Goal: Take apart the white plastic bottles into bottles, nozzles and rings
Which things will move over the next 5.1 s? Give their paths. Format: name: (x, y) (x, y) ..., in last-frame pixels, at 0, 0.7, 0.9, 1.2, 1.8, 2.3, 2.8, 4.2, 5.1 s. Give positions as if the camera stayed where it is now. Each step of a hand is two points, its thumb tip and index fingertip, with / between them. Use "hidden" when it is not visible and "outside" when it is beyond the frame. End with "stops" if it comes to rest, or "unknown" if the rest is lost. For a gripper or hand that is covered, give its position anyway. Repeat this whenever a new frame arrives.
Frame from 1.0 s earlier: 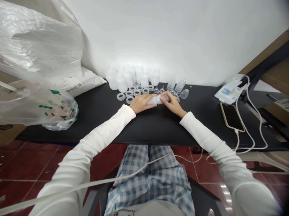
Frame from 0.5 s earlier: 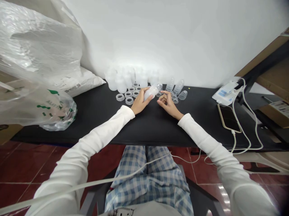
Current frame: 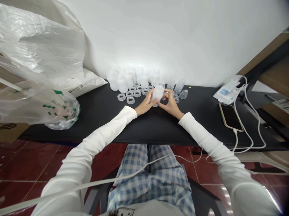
white plastic bottle with clear cap: (158, 94) (173, 87) (213, 73) (201, 84) (198, 81) stops
white plastic ring: (131, 100) (131, 100) (131, 100) (137, 101) (149, 102) (151, 99) (153, 98) (155, 99) (156, 99)
clear nozzle: hidden hidden (176, 99) (176, 99) (176, 99) (176, 99) (176, 98) (158, 97) (157, 98)
left hand: (158, 98)/(157, 88) (154, 96)/(156, 86) (146, 95)/(149, 89) (142, 101)/(142, 92) (152, 104)/(151, 99) (152, 96)/(151, 97) (151, 91)/(153, 96) (157, 94)/(154, 96) (157, 99)/(155, 96)
right hand: (155, 103)/(161, 89) (168, 91)/(177, 79) (200, 79)/(216, 72) (196, 88)/(205, 83) (204, 85)/(202, 81) (177, 95)/(178, 96) (175, 101)/(178, 98) (153, 101)/(160, 103) (155, 95)/(159, 92)

